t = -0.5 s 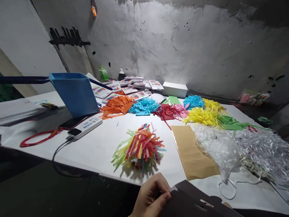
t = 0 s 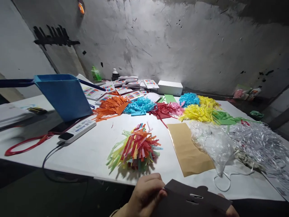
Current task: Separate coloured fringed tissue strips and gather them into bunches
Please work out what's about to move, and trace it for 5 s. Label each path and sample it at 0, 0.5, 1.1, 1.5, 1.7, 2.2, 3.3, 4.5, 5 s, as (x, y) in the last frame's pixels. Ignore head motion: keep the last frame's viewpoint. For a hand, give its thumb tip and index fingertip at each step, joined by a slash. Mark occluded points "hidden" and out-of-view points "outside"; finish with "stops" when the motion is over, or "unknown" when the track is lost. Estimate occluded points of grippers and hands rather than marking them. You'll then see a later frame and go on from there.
white printed card package: (192, 204) (180, 210) (178, 208) (177, 213) (176, 213) (176, 215) (181, 213) hidden (133, 178)
tan glossy sticker sheet: (189, 151) (189, 151) (189, 151) (189, 151) (189, 151) (189, 151) (189, 151) (189, 164) (184, 171)
left hand: (164, 193)/(168, 197) (163, 181)/(162, 187) (166, 183)/(174, 185) (170, 183)/(178, 176) (172, 183)/(179, 175) (177, 188)/(179, 172) (172, 173)/(173, 175) (160, 189)/(169, 179) (167, 192)/(172, 188)

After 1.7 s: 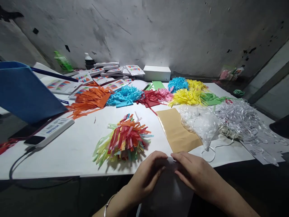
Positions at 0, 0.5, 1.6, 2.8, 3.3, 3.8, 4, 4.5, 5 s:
white printed card package: (166, 192) (166, 193) (170, 191) hidden (121, 171) stops
tan glossy sticker sheet: (177, 131) (177, 131) (177, 131) (178, 146) (174, 153) (177, 153) (176, 155) (175, 155) (174, 153)
left hand: (162, 167)/(167, 159) (166, 170)/(167, 156) (160, 159)/(162, 159) (152, 173)/(160, 163) (159, 174)/(164, 169) unknown
right hand: (180, 170)/(170, 157) (181, 166)/(171, 158) (188, 166)/(182, 174) (180, 169)/(176, 164) (186, 166)/(183, 160) (174, 171)/(171, 162) (176, 170)/(171, 165) (177, 171)/(170, 166) (175, 163)/(171, 161)

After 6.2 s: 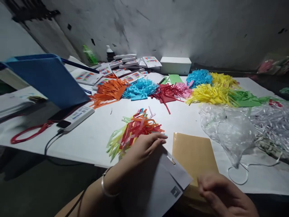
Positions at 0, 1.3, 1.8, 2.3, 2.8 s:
white printed card package: (154, 184) (146, 187) (147, 186) (146, 187) (139, 193)
tan glossy sticker sheet: (195, 169) (193, 171) (193, 171) (190, 177) (190, 177)
left hand: (163, 140)/(167, 140) (153, 139)/(156, 143) (155, 140)/(157, 143) (154, 140)/(157, 143) (155, 151)/(159, 146)

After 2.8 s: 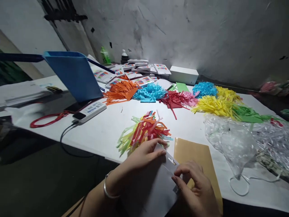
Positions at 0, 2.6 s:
white printed card package: (151, 186) (108, 140)
left hand: (166, 150)/(168, 147) (55, 111)/(70, 107)
right hand: (173, 175)/(175, 180) (136, 141)/(120, 132)

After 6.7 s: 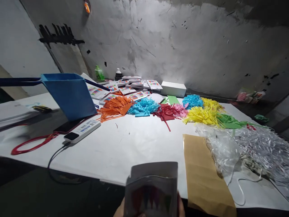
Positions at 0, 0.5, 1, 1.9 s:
white printed card package: hidden (164, 195) (169, 197) (168, 202)

